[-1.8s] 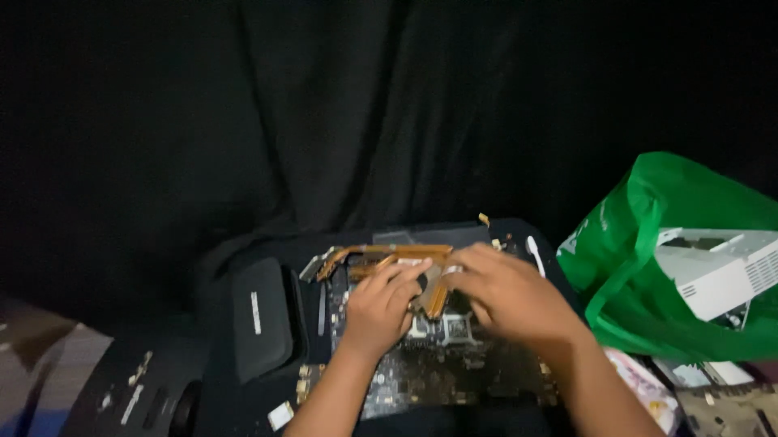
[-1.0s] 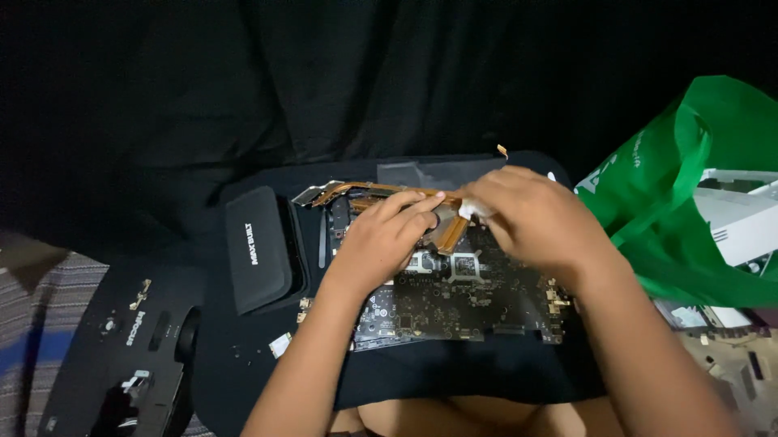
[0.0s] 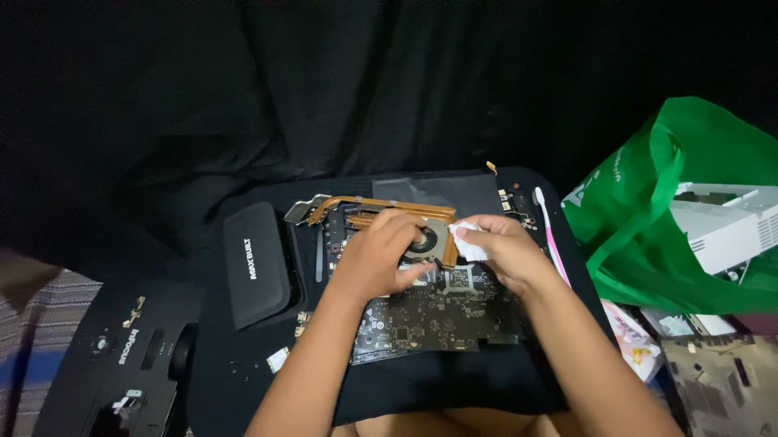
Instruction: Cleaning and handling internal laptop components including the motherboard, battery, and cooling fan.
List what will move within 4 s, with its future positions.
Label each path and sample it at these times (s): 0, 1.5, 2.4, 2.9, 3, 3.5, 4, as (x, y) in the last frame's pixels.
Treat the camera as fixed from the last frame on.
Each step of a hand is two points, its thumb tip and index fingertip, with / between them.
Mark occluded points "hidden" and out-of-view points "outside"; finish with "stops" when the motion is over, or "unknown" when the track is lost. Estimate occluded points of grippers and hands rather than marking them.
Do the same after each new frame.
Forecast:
copper heatsink with cooling fan: (399, 216) (402, 198) (382, 199) (373, 202) (372, 203) (394, 197) (402, 199)
crumpled white wipe: (468, 240) (457, 189) (398, 195) (383, 195) (382, 200) hidden hidden
left hand: (431, 262)/(415, 243) (416, 243)/(415, 214) (419, 247)/(407, 227) (419, 250)/(403, 239) (419, 250)/(403, 238) (418, 246)/(409, 218) (420, 246)/(412, 217)
right hand: (454, 231)/(450, 227) (458, 193)/(451, 188) (401, 195)/(392, 194) (390, 199)/(382, 195) (386, 202)/(377, 200) (426, 195)/(420, 199) (475, 220)/(466, 219)

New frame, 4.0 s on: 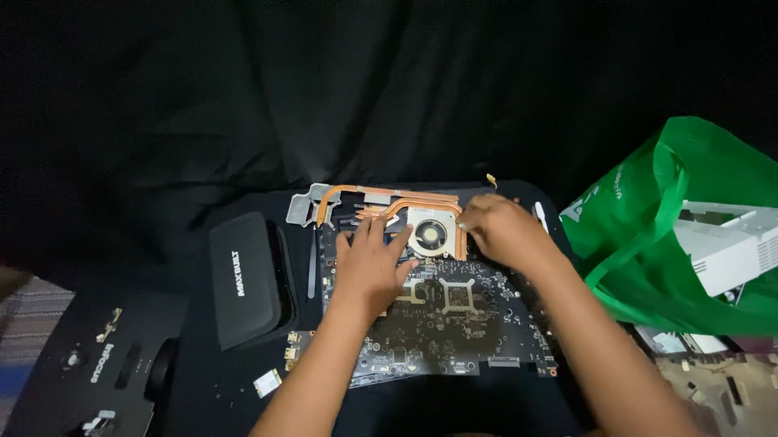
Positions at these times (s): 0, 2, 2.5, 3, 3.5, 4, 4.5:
crumpled white wipe: hidden (334, 277) (320, 254) hidden hidden hidden hidden
left hand: (417, 260)/(409, 229) (315, 280)/(328, 247) (343, 277)/(321, 258) (372, 251)/(355, 228) (356, 244)/(360, 216) (333, 261)/(356, 222) (344, 249)/(346, 220)

